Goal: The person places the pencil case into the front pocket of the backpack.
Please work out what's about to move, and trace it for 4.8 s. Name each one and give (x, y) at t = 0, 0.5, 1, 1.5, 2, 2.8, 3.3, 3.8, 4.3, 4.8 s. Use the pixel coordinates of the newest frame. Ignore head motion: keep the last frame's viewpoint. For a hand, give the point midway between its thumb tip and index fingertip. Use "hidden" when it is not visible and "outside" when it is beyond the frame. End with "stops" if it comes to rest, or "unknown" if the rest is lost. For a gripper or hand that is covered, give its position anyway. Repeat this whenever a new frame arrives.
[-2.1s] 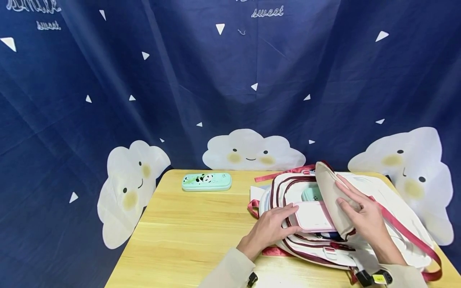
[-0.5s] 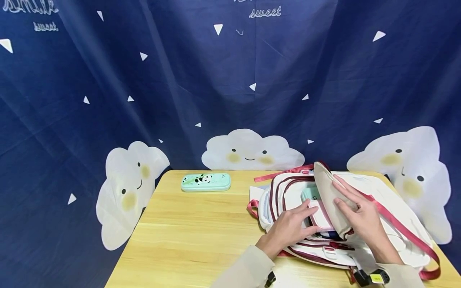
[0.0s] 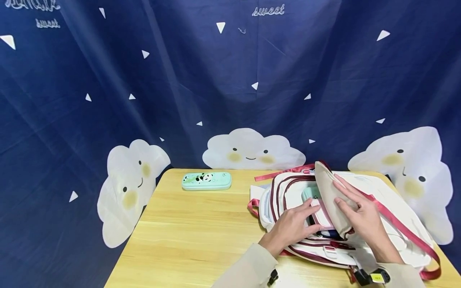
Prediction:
left hand: (322, 217) (317, 217) (318, 215) (317, 216) (296, 207) (248, 195) (229, 195) (220, 192) (209, 192) (200, 189)

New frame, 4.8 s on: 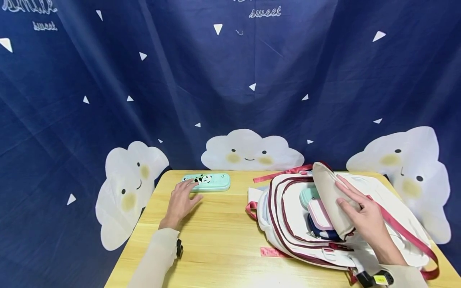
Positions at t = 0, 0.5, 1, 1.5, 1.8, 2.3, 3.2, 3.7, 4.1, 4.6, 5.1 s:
mint green panda pencil case: (206, 182) (206, 182) (206, 182) (206, 182) (206, 182) (206, 182) (205, 183) (206, 185) (208, 184) (211, 185) (218, 186)
left hand: (199, 191) (193, 188) (192, 185) (194, 183) (192, 184) (190, 184) (189, 186) (190, 187) (192, 187) (195, 188) (202, 189)

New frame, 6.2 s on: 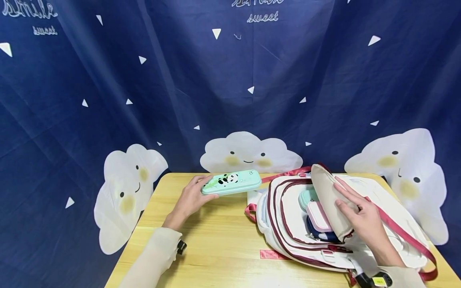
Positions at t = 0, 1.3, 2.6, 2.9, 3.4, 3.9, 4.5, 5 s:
mint green panda pencil case: (231, 182) (250, 181) (275, 187) (280, 189) (284, 190) (289, 191) (295, 191) (299, 191)
left hand: (214, 186) (232, 184) (256, 187) (261, 188) (267, 189) (270, 190) (277, 191) (285, 191)

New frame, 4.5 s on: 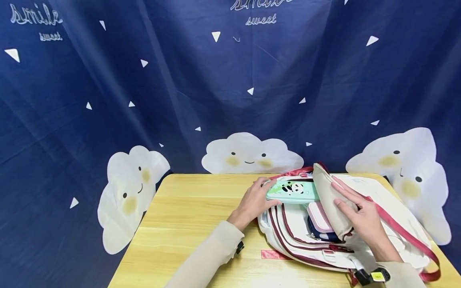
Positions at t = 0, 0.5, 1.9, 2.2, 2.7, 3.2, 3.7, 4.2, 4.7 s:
mint green panda pencil case: (295, 191) (299, 191) (304, 191) stops
left hand: (278, 191) (285, 191) (299, 191) stops
right hand: (334, 193) (332, 194) (327, 195) (329, 195) (330, 190) (324, 182) (317, 181) (324, 182) (325, 179)

